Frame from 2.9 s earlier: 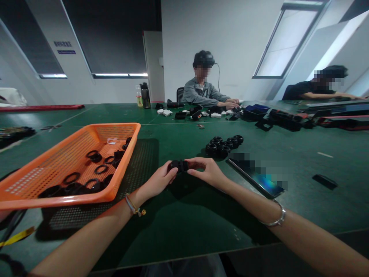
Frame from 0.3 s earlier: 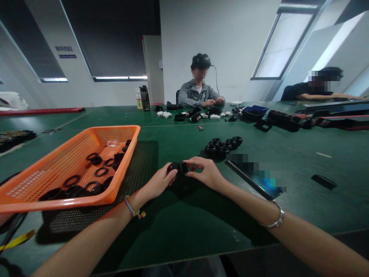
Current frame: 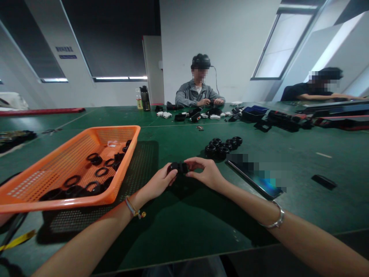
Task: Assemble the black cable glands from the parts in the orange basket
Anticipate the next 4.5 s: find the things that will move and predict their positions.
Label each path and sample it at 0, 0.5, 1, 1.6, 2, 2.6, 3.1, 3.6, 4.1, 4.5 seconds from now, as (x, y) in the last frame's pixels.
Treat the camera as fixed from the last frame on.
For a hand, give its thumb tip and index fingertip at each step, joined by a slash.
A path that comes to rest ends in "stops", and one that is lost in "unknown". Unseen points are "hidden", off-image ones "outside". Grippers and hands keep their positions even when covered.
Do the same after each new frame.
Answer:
left hand: (177, 170)/(176, 174) (177, 170)/(176, 174) (177, 170)/(176, 173) (177, 170)/(175, 174) (177, 171)/(176, 174) (177, 171)/(176, 174) (178, 171)/(177, 174) (179, 178)/(178, 167) (179, 169)/(180, 169) (182, 171)/(179, 176)

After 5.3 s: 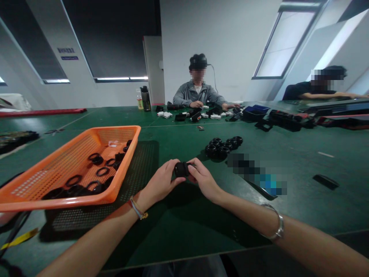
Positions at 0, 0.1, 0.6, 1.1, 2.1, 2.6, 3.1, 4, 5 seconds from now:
black cable gland: (182, 170) (181, 168) (187, 174) (186, 172) (185, 177) (186, 171) (186, 173) (183, 167) (209, 148)
left hand: (184, 177)/(181, 165) (184, 173)/(182, 167) (185, 171)/(187, 179) (186, 177)/(186, 172) (177, 163)/(185, 181) (177, 165)/(182, 172) (182, 170)/(179, 170) (180, 174)/(179, 164) (180, 176)/(182, 165)
right hand: (188, 166)/(187, 169) (187, 167)/(186, 167) (191, 165)/(193, 171) (194, 165)/(193, 170) (190, 170)/(189, 175) (192, 163)/(191, 170) (191, 163)/(190, 172) (180, 172)/(177, 159) (205, 148)/(207, 144)

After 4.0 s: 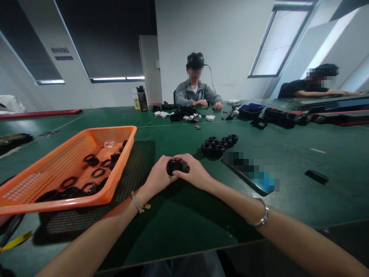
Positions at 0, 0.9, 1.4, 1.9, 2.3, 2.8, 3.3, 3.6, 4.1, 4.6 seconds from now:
black cable gland: (178, 166) (204, 146) stops
black gland cap nut: (93, 162) (93, 162) (100, 157) (105, 154) (108, 151) (123, 136) (169, 163) (168, 164) (171, 165) (171, 166)
black threaded gland body: (115, 158) (115, 158) (115, 158) (115, 158) (115, 158) (133, 134) (178, 163) (179, 163) (179, 165) (178, 167)
left hand: (176, 173)/(175, 163) (177, 175)/(178, 164) (115, 149)/(113, 153) (107, 146)/(103, 154) (111, 158)/(114, 153) (136, 138)/(138, 132) (173, 175)/(176, 158) (172, 169)/(169, 160) (175, 169)/(169, 162) (174, 172)/(173, 164)
right hand: (176, 171)/(173, 159) (202, 146)/(203, 142) (203, 146)/(205, 135) (204, 148)/(204, 137) (203, 149)/(203, 138) (198, 147)/(196, 141) (181, 165)/(176, 160) (180, 171)/(181, 159) (178, 176)/(178, 163) (181, 174)/(176, 163)

